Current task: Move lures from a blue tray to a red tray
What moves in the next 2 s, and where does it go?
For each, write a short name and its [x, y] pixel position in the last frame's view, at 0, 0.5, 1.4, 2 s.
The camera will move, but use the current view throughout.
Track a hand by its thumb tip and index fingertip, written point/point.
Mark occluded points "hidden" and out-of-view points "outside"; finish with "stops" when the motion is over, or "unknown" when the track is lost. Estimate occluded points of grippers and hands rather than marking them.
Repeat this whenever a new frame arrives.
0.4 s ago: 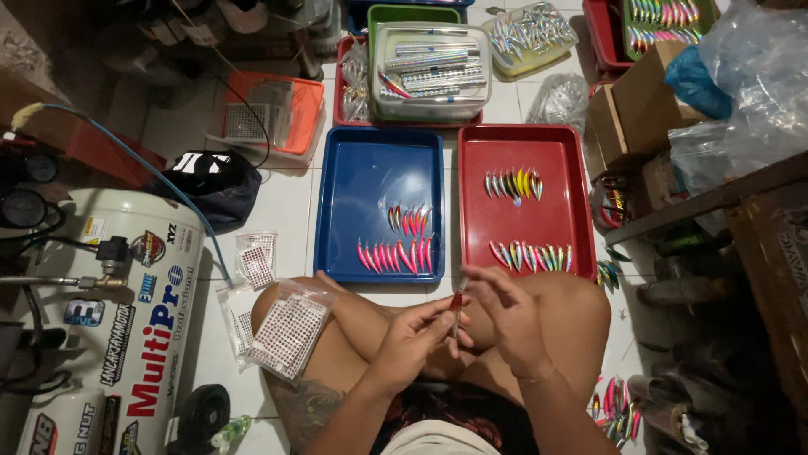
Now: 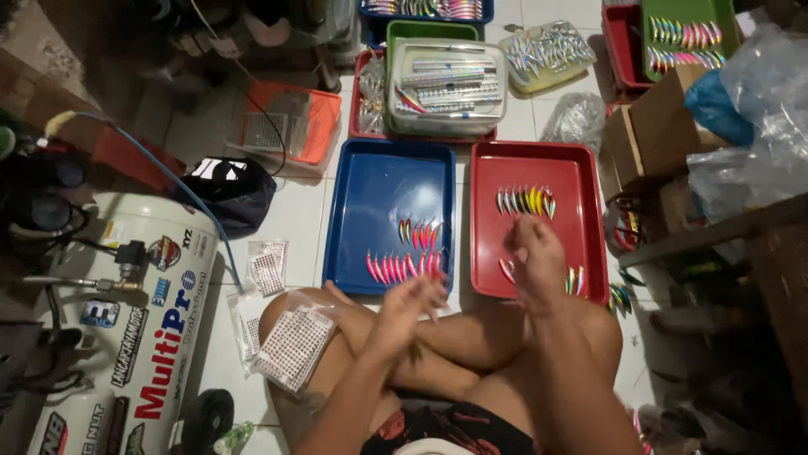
dark red fishing lure: [429, 307] [388, 227] stops
clear packet of lure eye stickers: [294, 341] [294, 341] [294, 341] [330, 340]
left hand: [433, 283]/[441, 274] [389, 229]/[385, 227] [418, 250]/[417, 247] [325, 351]/[308, 344]
right hand: [519, 217]/[515, 231] [432, 260]/[426, 256] [445, 243]/[442, 237] [388, 307]/[380, 296]

